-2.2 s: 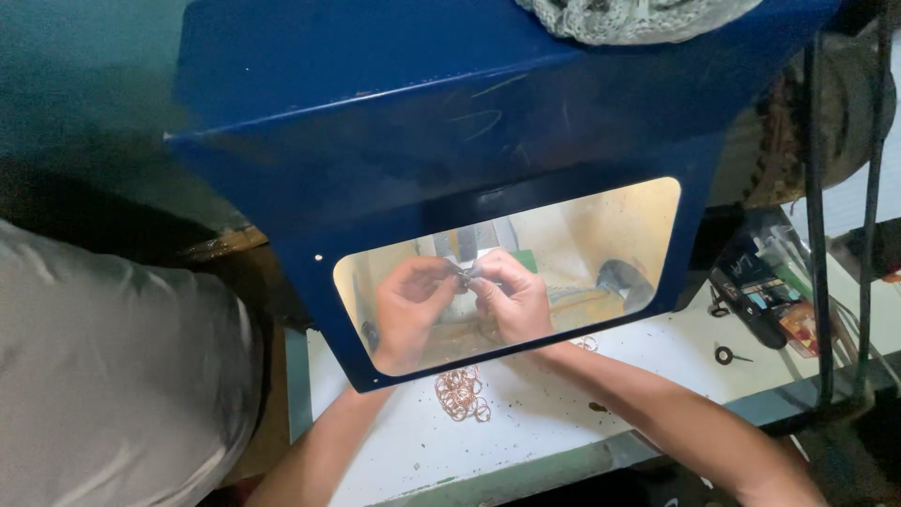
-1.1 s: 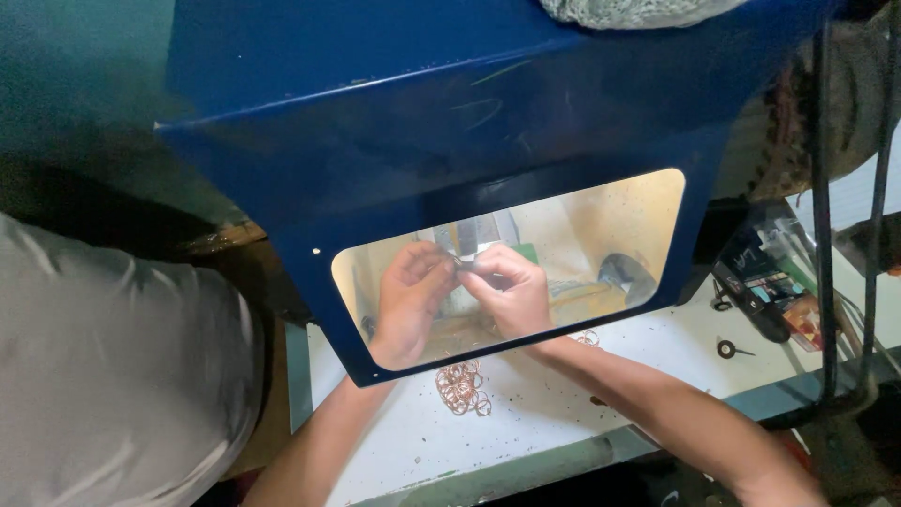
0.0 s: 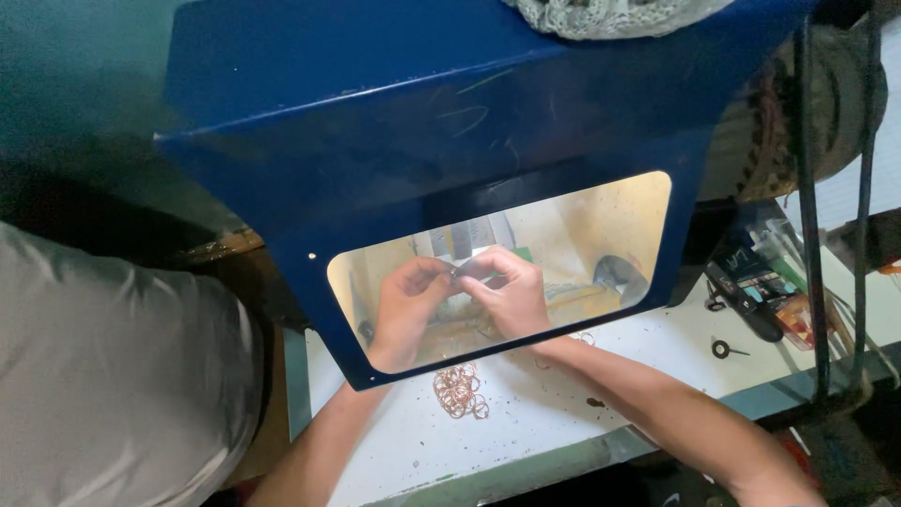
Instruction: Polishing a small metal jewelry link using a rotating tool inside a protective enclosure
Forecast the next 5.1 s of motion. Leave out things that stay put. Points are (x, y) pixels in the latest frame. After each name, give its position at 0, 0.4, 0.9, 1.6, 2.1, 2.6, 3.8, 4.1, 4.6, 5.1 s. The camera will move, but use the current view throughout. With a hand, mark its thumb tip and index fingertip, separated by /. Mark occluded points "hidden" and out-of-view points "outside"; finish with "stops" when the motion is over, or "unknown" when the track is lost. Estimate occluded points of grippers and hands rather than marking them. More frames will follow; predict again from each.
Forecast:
left hand: (448, 275)/(447, 268) (466, 281)/(453, 265) (452, 265)/(453, 262) (445, 266)/(445, 262) (456, 285)/(450, 284) (448, 275)/(445, 272) (443, 266)/(439, 259) (450, 285)/(443, 283) (448, 286)/(442, 280) (451, 263)/(434, 262)
right hand: (455, 278)/(462, 273) (464, 270)/(460, 269) (459, 268)/(454, 271) (454, 267)/(453, 274) (449, 282)/(448, 280) (454, 274)/(449, 274) (449, 270)/(455, 283) (446, 284)/(451, 288) (451, 287)/(453, 289) (459, 271)/(458, 269)

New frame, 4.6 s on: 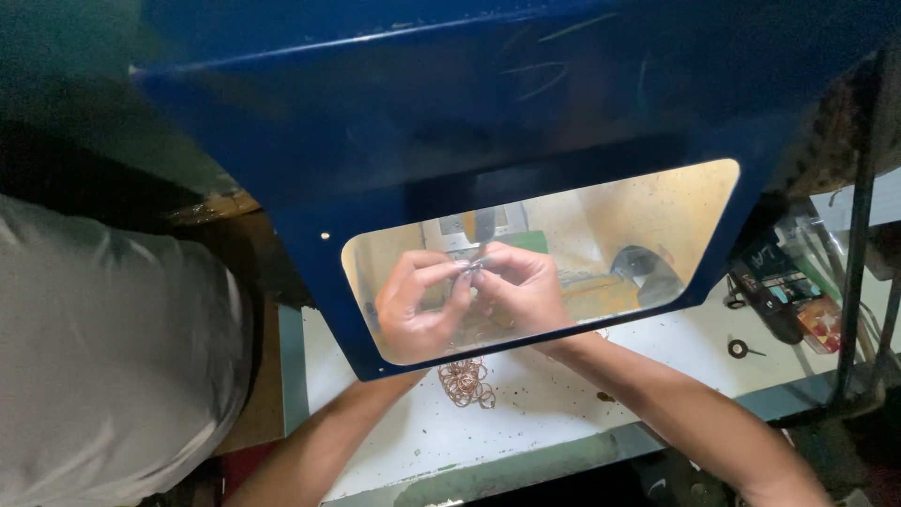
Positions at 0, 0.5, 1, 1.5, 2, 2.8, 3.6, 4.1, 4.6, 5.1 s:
small metal ring: (473, 266) (473, 251) (474, 252) (470, 254) (473, 251) (472, 252) (474, 249) (551, 343) hidden hidden
left hand: (470, 273)/(465, 268) (468, 246)/(448, 243) (468, 248)/(452, 240) (466, 246)/(453, 240) (467, 247)/(454, 242) (472, 243)/(459, 242) (464, 241)/(454, 239) (447, 250)/(432, 245) stops
right hand: (469, 274)/(471, 275) (478, 256)/(478, 254) (480, 254)/(475, 260) (471, 260)/(473, 255) (478, 252)/(474, 254) (474, 254)/(472, 253) (483, 245)/(480, 241) (561, 333)/(563, 337) (530, 405)/(512, 392) (493, 359)/(478, 354)

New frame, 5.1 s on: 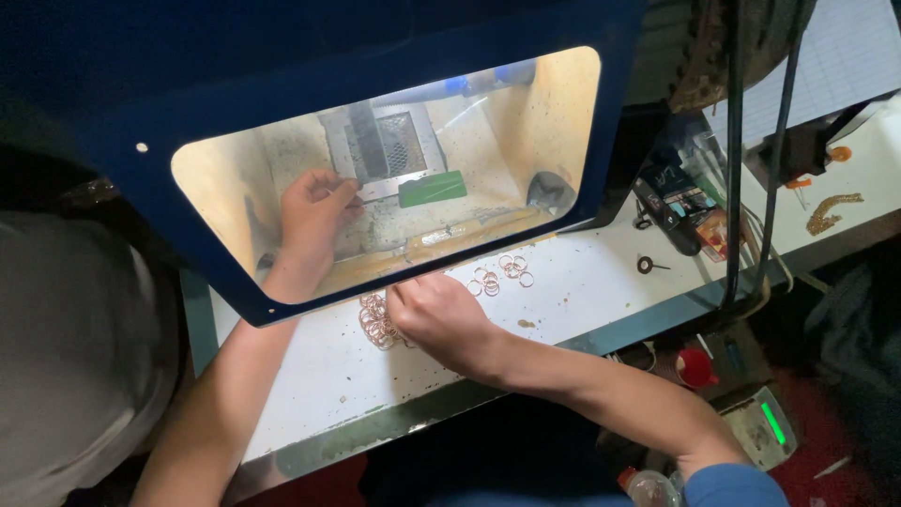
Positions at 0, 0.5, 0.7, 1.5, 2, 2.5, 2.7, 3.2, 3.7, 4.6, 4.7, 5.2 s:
small metal ring: (390, 296) (381, 188) (384, 190) (380, 186) (375, 188) (370, 191) (371, 197) (378, 186) (380, 187) (375, 199) (376, 200) (375, 184)
left hand: (356, 184)/(344, 184) (374, 187)/(372, 177) (385, 193)/(377, 178) (372, 187)/(363, 179) (365, 179)/(353, 173) (367, 198)/(352, 176) (373, 203)/(362, 180) (373, 189)/(368, 185) (376, 186)/(371, 180) (379, 208)/(362, 181) (378, 207)/(361, 181) (368, 188)/(360, 178)
right hand: (413, 293)/(397, 290) (385, 195)/(391, 182) (379, 200)/(388, 185) (384, 191)/(381, 178) (377, 186)/(374, 180) (367, 203)/(360, 190) (369, 211)/(363, 192) (384, 190)/(379, 184) (382, 184)/(378, 184) (377, 203)/(372, 198) (381, 204)/(375, 201) (391, 191)/(384, 190)

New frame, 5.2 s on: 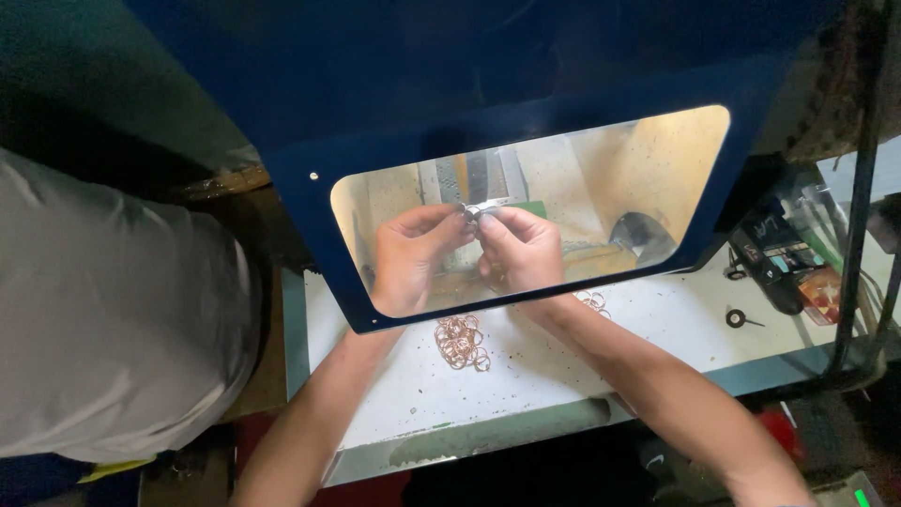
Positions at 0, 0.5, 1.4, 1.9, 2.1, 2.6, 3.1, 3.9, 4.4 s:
left hand: (467, 217)/(458, 207) (462, 209)/(451, 201) (476, 234)/(464, 217) (470, 225)/(459, 213) (466, 214)/(457, 207) (460, 212)/(445, 200) (474, 234)/(464, 210) (467, 218)/(450, 203) (464, 221)/(443, 195)

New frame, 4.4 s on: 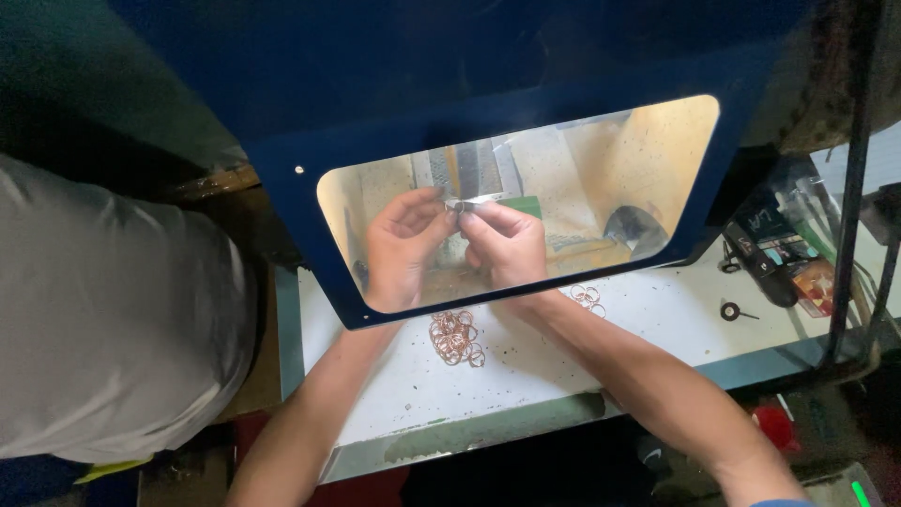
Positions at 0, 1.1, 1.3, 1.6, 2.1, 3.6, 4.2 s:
left hand: (456, 215)/(435, 189) (454, 206)/(436, 191) (462, 212)/(442, 192) (462, 221)/(440, 188) (463, 224)/(454, 213) (463, 229)/(470, 213) (459, 207)/(451, 197)
right hand: (459, 215)/(458, 208) (460, 209)/(457, 207) (463, 213)/(461, 211) (460, 220)/(459, 214) (470, 229)/(466, 216) (467, 220)/(475, 216) (465, 209)/(461, 211)

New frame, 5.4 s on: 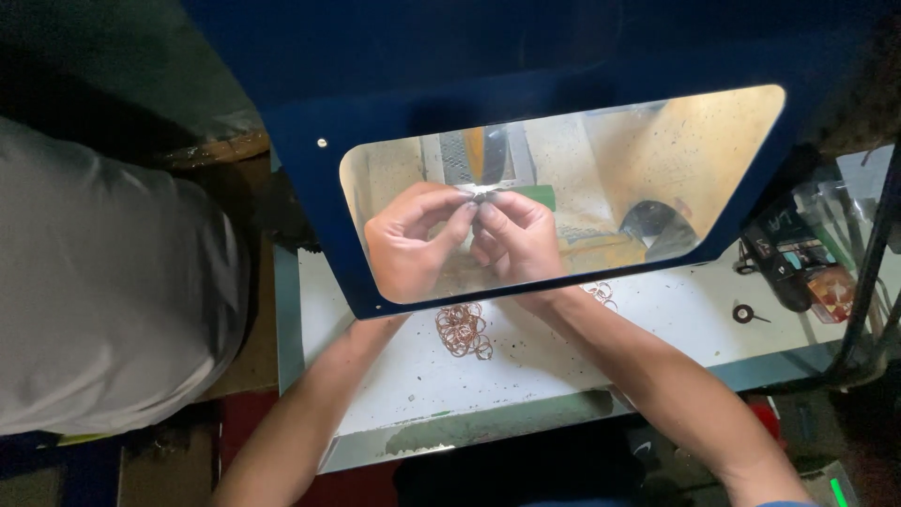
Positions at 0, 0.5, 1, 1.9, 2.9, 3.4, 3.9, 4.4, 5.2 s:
left hand: (481, 208)/(473, 194) (479, 199)/(468, 186) (467, 193)/(460, 174) (468, 189)/(456, 172) (477, 193)/(454, 165) (475, 189)/(443, 178) (466, 186)/(431, 177) (485, 201)/(460, 186) (474, 194)/(442, 169)
right hand: (476, 203)/(473, 204) (485, 199)/(480, 195) (471, 200)/(465, 191) (474, 193)/(471, 190) (483, 192)/(482, 191) (480, 192)/(483, 192) (474, 191)/(477, 195) (485, 200)/(490, 196) (488, 193)/(485, 192)

